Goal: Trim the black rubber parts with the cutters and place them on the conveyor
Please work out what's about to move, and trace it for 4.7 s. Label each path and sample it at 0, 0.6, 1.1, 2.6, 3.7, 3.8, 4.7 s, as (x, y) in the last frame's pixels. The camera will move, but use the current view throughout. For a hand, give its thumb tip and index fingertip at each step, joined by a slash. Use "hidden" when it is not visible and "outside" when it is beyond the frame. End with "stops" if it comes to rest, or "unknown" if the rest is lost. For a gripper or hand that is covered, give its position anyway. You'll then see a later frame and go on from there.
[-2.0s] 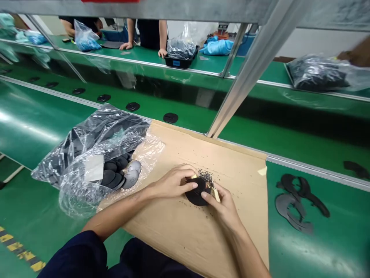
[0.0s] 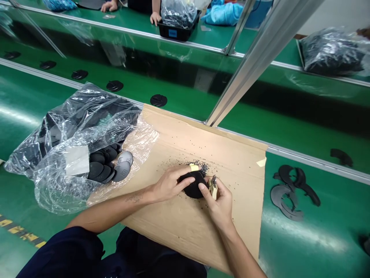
yellow-handled cutters: (214, 188) (213, 188) (213, 196) (208, 198) (208, 191) (207, 190) (209, 193)
left hand: (194, 178)/(202, 168) (194, 179)/(201, 171) (197, 185)/(200, 173) (196, 193)/(199, 186) (191, 184)/(198, 181) (192, 185)/(198, 182) (195, 192)/(199, 185)
right hand: (200, 181)/(202, 182) (199, 181)/(201, 182) (200, 185)/(200, 184) (200, 190)/(197, 190) (202, 186)/(199, 181) (203, 185)/(199, 179) (205, 187)/(199, 183)

